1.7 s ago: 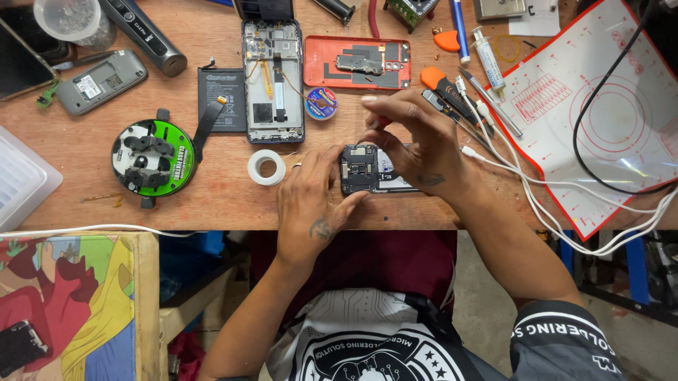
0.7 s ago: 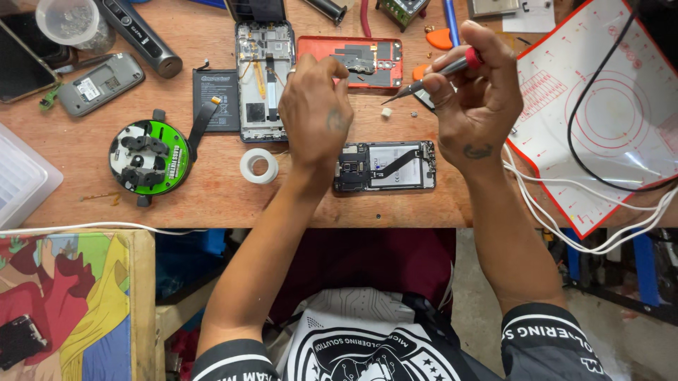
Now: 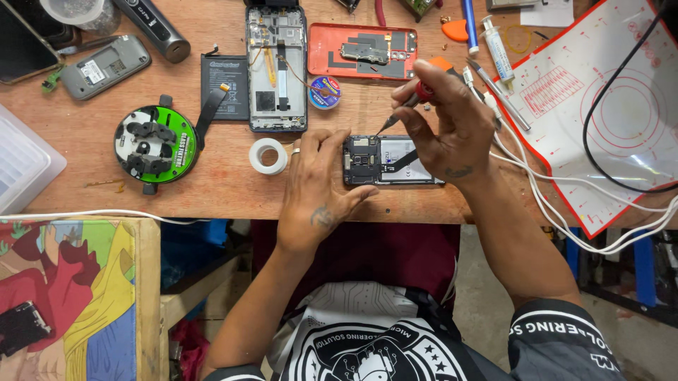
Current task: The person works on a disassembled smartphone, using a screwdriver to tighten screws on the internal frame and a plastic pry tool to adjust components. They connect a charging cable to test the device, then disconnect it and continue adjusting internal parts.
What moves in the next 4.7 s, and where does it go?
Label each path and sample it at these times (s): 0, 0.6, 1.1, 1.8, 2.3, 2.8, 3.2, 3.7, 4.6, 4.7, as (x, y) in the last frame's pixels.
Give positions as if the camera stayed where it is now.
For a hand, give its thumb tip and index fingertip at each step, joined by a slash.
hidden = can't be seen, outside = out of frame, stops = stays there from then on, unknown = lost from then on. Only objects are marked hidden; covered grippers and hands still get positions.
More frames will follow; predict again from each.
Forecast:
red-handled precision screwdriver: (408, 104) (378, 119) (366, 120) (355, 128) (357, 123) (359, 125) (361, 120) (364, 118) (369, 113) (368, 112)
opened black smartphone with white battery: (391, 161) (384, 161) (380, 162) (376, 165) (380, 164) stops
right hand: (394, 109)/(415, 55) (369, 125)/(377, 88) (361, 128)/(365, 91) (352, 138)/(345, 111) (364, 134)/(356, 101) (358, 129)/(352, 105) (365, 131)/(362, 89) (352, 126)/(357, 88) (354, 122)/(363, 73) (356, 120)/(363, 72)

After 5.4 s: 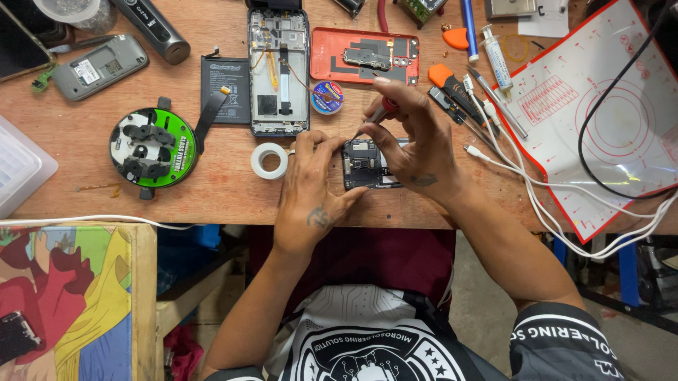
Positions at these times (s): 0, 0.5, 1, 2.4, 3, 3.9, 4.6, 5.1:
red-handled precision screwdriver: (375, 117) (389, 112) (399, 110) (417, 108) (418, 108) (439, 98) (409, 113) (401, 113)
opened black smartphone with white battery: (386, 164) (386, 165) (388, 167) (402, 170) (402, 170) (402, 170) (405, 167) (401, 164)
left hand: (366, 195)/(344, 140) (367, 196)/(342, 140) (356, 143)/(349, 147) (327, 159)/(346, 139) (334, 157)/(337, 152) (344, 65)/(346, 65) (390, 203)/(368, 136) (386, 199)/(366, 137)
right hand: (359, 128)/(376, 77) (377, 123)/(393, 74) (383, 121)/(408, 73) (400, 121)/(433, 71) (403, 116)/(436, 68) (423, 106)/(466, 57) (396, 125)/(422, 78) (389, 127)/(408, 78)

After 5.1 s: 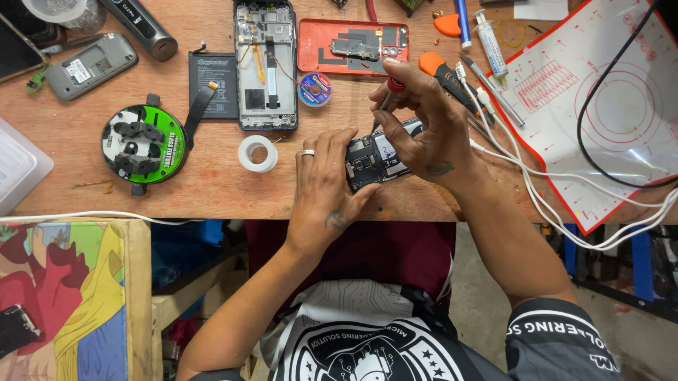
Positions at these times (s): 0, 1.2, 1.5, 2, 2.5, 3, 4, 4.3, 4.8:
red-handled precision screwdriver: (387, 103) (392, 117) (390, 117) (388, 118) (394, 114) (409, 107) (410, 100) stops
opened black smartphone with white battery: (389, 155) (390, 156) (389, 155) (387, 156) (389, 156) (390, 156) (398, 145) stops
left hand: (378, 190)/(354, 128) (377, 189)/(357, 129) (374, 187)/(356, 128) (374, 188)/(355, 127) (374, 188)/(356, 126) (379, 158)/(363, 129) (368, 126)/(368, 121) (383, 149)/(370, 122) (386, 153)/(370, 123)
right hand: (376, 117)/(391, 66) (379, 128)/(386, 101) (379, 132)/(386, 97) (392, 120)/(391, 89) (380, 125)/(386, 90) (403, 112)/(420, 77) (401, 106)/(414, 72) (400, 103)/(414, 69) (403, 102)/(419, 67)

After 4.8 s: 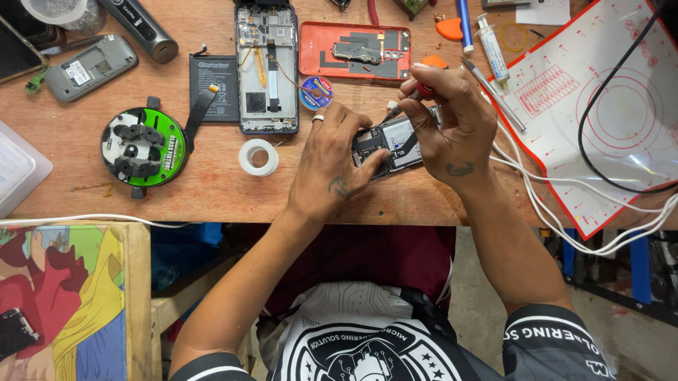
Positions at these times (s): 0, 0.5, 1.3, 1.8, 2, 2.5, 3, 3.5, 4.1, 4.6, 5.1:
red-handled precision screwdriver: (409, 102) (427, 95) (420, 98) (401, 114) (398, 114) (392, 126) (390, 125) (399, 123) (393, 122) (378, 146) (397, 110)
left hand: (383, 154)/(368, 124) (373, 120)/(370, 122) (380, 183)/(363, 117) (369, 177)/(354, 115) (368, 176)/(352, 115) stops
right hand: (401, 105)/(417, 69) (432, 93)/(462, 62) (412, 105)/(438, 63) (394, 119)/(404, 87) (391, 120)/(400, 86) (378, 140)/(390, 107) (389, 125)/(387, 97) (386, 134)/(393, 96) (380, 143)/(389, 101) (358, 155)/(367, 130) (392, 115)/(402, 74)

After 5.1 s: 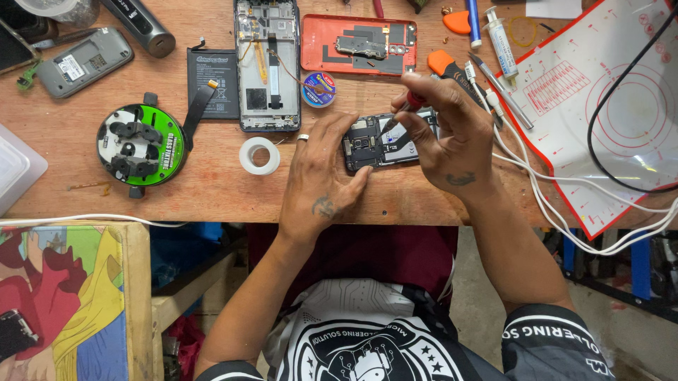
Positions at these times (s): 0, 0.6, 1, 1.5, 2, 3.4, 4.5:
red-handled precision screwdriver: (402, 112) (405, 112) (410, 110) (402, 113) (398, 119) (406, 115) (368, 129)
right hand: (396, 117)/(408, 75) (401, 117)/(412, 78) (407, 114)/(417, 77) (399, 119)/(408, 81) (393, 133)/(402, 95) (399, 124)/(419, 81) (356, 139)/(370, 104)

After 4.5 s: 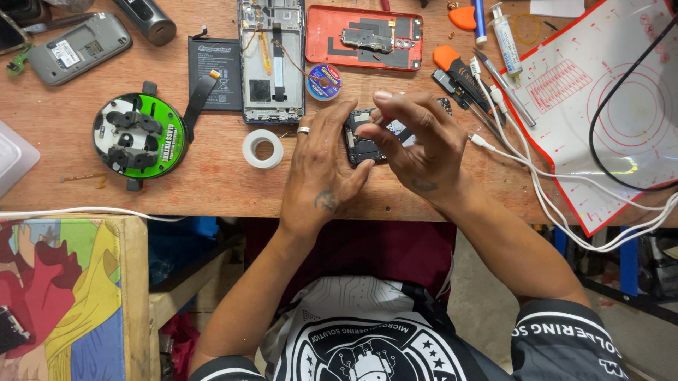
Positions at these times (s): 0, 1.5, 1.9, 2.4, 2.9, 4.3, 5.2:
red-handled precision screwdriver: (376, 121) (377, 124) (380, 124) (381, 123) (380, 120) (398, 107) (387, 136)
left hand: (370, 166)/(354, 98) (370, 165)/(352, 98) (368, 166)/(350, 101) (371, 167)/(354, 102) (370, 167)/(353, 101) (373, 170)/(340, 91) (368, 172)/(343, 90)
right hand: (362, 131)/(380, 95) (366, 136)/(373, 106) (388, 133)/(384, 102) (373, 134)/(378, 102) (371, 154)/(386, 98) (385, 124)/(411, 79) (376, 152)/(388, 115)

